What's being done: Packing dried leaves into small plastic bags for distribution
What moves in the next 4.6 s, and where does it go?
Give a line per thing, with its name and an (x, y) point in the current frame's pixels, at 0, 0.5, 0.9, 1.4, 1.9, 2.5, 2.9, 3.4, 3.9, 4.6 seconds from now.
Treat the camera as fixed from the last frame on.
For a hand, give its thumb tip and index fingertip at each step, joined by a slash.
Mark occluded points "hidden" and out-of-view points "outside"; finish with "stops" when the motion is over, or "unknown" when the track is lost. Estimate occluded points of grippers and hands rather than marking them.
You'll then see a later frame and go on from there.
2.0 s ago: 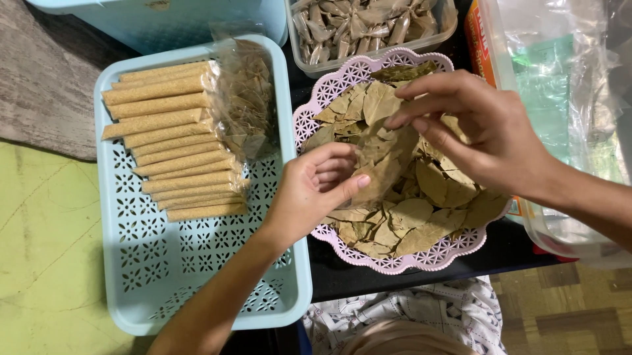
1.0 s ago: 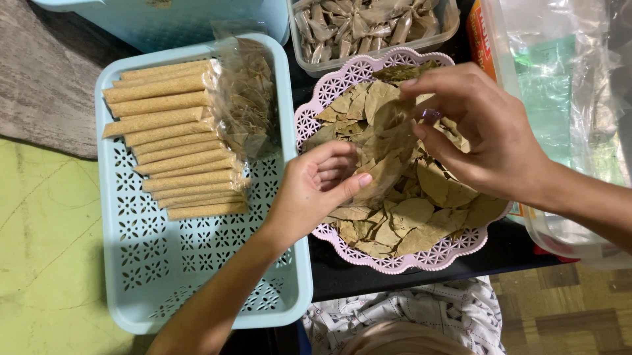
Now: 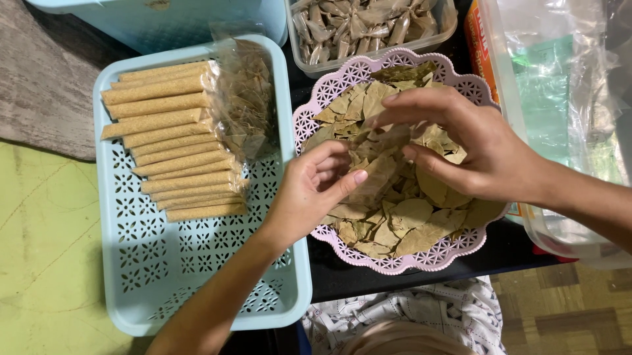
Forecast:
small clear plastic bag: (377, 168) (376, 168) (368, 157) (362, 154) (364, 156) (372, 166) (374, 167) (377, 173) stops
large dried bay leaf: hidden hidden hidden hidden (412, 136) (428, 84) (436, 80) (427, 87) (398, 150) (394, 144)
left hand: (362, 180)/(360, 160) (364, 179)/(361, 168) (357, 170)/(350, 156) (355, 168)/(347, 147) (358, 175)/(353, 146) (367, 185)/(362, 155) (369, 191)/(365, 155) (370, 195)/(367, 158) (369, 193)/(367, 159) (366, 184)/(365, 159)
right hand: (406, 153)/(388, 103) (408, 148)/(387, 107) (424, 107)/(398, 83) (411, 134)/(397, 118) (416, 126)/(412, 112) (443, 89)/(455, 78) (458, 69)/(479, 43) (460, 66)/(479, 49) (425, 130)/(424, 120) (424, 125)/(425, 113)

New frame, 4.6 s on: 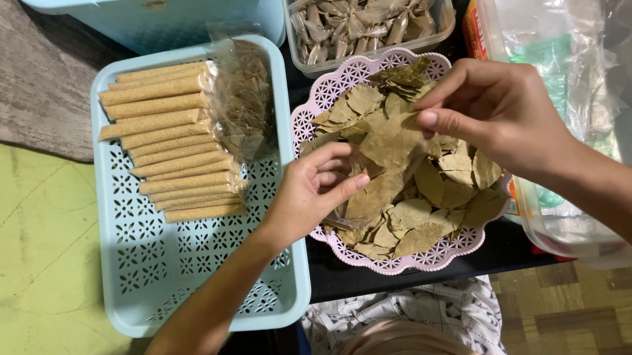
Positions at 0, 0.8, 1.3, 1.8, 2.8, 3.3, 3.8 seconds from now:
small clear plastic bag: (375, 177) (370, 184) (367, 180) (366, 170) (371, 161) stops
large dried bay leaf: (392, 144) (372, 180) (367, 178) (364, 170) hidden hidden hidden
left hand: (364, 184)/(364, 159) (367, 188)/(367, 155) (365, 191)/(367, 143) (361, 186)/(359, 137) (360, 179)/(356, 152) (361, 178)/(358, 151) (362, 183)/(361, 155)
right hand: (422, 125)/(423, 113) (397, 161)/(390, 152) (397, 159)/(384, 140) (411, 167)/(377, 137) (423, 113)/(410, 105) (407, 147)/(395, 127) (429, 104)/(407, 100)

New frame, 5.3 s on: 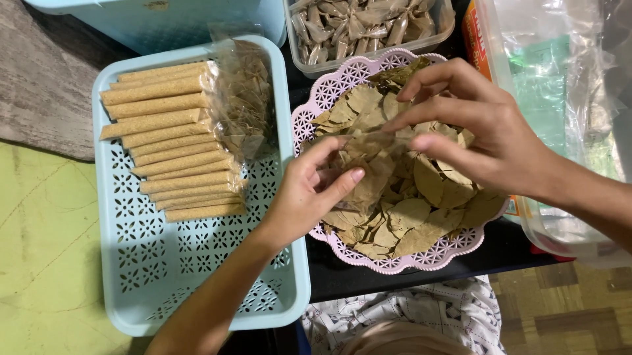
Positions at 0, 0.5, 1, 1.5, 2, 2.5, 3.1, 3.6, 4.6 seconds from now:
small clear plastic bag: (370, 170) (372, 176) (287, 138) (237, 135) (239, 143) (234, 147) (240, 147) stops
left hand: (361, 177)/(363, 160) (363, 181)/(367, 166) (268, 145)/(273, 132) (221, 145)/(220, 122) (225, 147)/(200, 112) (216, 161)/(218, 138) (236, 132)/(233, 125) (228, 128)/(223, 110) (236, 124)/(210, 108)
right hand: (413, 143)/(392, 121) (407, 161)/(413, 143) (418, 107)/(411, 103) (411, 122)/(402, 117) (409, 128)/(402, 120) stops

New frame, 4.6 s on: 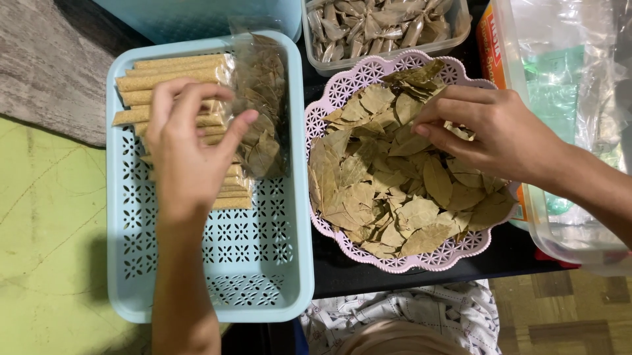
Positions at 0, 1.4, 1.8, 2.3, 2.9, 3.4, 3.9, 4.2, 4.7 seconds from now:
small clear plastic bag: (257, 143) (253, 125) stops
small clear plastic bag: hidden hidden hidden (546, 17) (424, 152) (407, 143) (383, 171) (377, 178) (381, 177)
left hand: (254, 116)/(229, 99) (355, 195)/(369, 175) (371, 187)/(370, 144) (405, 194)/(408, 152) (416, 201)/(412, 174) (382, 183)/(385, 164) (378, 177)/(377, 174) (377, 181)/(378, 174) (385, 190)/(378, 185)
right hand: (424, 133)/(417, 123) (486, 106)/(472, 98) (528, 49)/(539, 10) outside (439, 140)/(454, 130) (432, 132)/(435, 101) (436, 119)/(419, 117) (427, 156)/(406, 126) (440, 120)/(432, 111)

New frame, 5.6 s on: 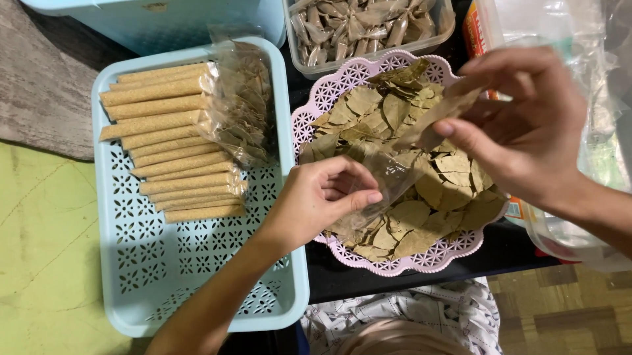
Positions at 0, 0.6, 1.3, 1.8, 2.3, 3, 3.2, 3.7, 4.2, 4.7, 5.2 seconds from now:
small clear plastic bag: (375, 187) (369, 188) (355, 175) (352, 170) (356, 174) (361, 182) (365, 186) (366, 190) (365, 190) (354, 169) (355, 168)
dried bay leaf: (434, 118) (385, 174) (355, 192) hidden hidden hidden hidden hidden hidden hidden hidden
pale dried bay leaf: hidden hidden hidden hidden (404, 118) (418, 123) (404, 149) (380, 159) (374, 166) hidden hidden
left hand: (374, 202)/(374, 191) (370, 196)/(371, 187) (350, 169)/(361, 165) (345, 168)/(352, 158) (355, 176)/(357, 168) (360, 183)/(363, 176) (362, 189)/(367, 183) (365, 183)/(368, 186) (363, 182)/(376, 171) (350, 164)/(356, 149) (351, 165)/(358, 150)
right hand: (440, 117)/(476, 67) (410, 158)/(411, 148) (426, 115)/(407, 111) (406, 191)/(383, 173) (426, 125)/(415, 121) (438, 111)/(435, 89) (420, 137)/(417, 124) (408, 158)/(400, 140) (406, 168)/(393, 147) (415, 159)/(397, 149) (418, 165)/(413, 156)

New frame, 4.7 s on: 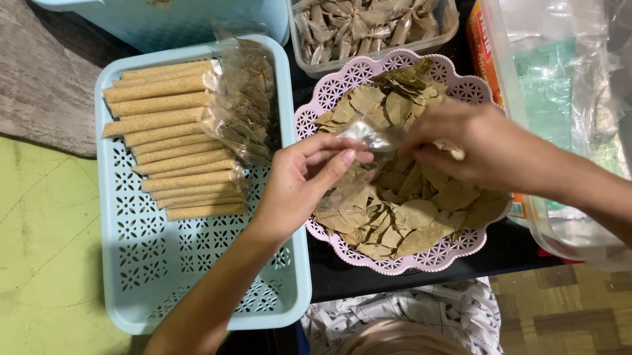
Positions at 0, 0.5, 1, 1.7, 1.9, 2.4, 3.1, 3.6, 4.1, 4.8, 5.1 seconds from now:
small clear plastic bag: (359, 166) (360, 164) (362, 165) (369, 177) (373, 176) (357, 166) (361, 164) (361, 166) (363, 170) (374, 179) (374, 181)
dried bay leaf: hidden hidden (428, 112) (399, 144) (385, 155) hidden hidden hidden hidden hidden hidden
greenish dried bay leaf: hidden hidden hidden hidden hidden hidden hidden hidden (421, 114) (389, 147) (382, 163)
left hand: (355, 160)/(362, 145) (356, 161)/(363, 146) (357, 164)/(364, 151) (370, 176)/(376, 160) (367, 176)/(375, 161) (350, 158)/(359, 143) (350, 159)/(359, 145) (351, 161)/(360, 146) (356, 166)/(365, 151) (366, 177)/(374, 166) (366, 178)/(376, 163)
right hand: (419, 157)/(401, 147) (422, 163)/(417, 154) (439, 114)/(413, 74) (437, 119)/(433, 108) (411, 155)/(412, 143) (411, 155)/(391, 147) (411, 167)/(391, 145) (416, 135)/(398, 116) (436, 112)/(434, 67) (433, 141)/(429, 132) (412, 162)/(404, 147)

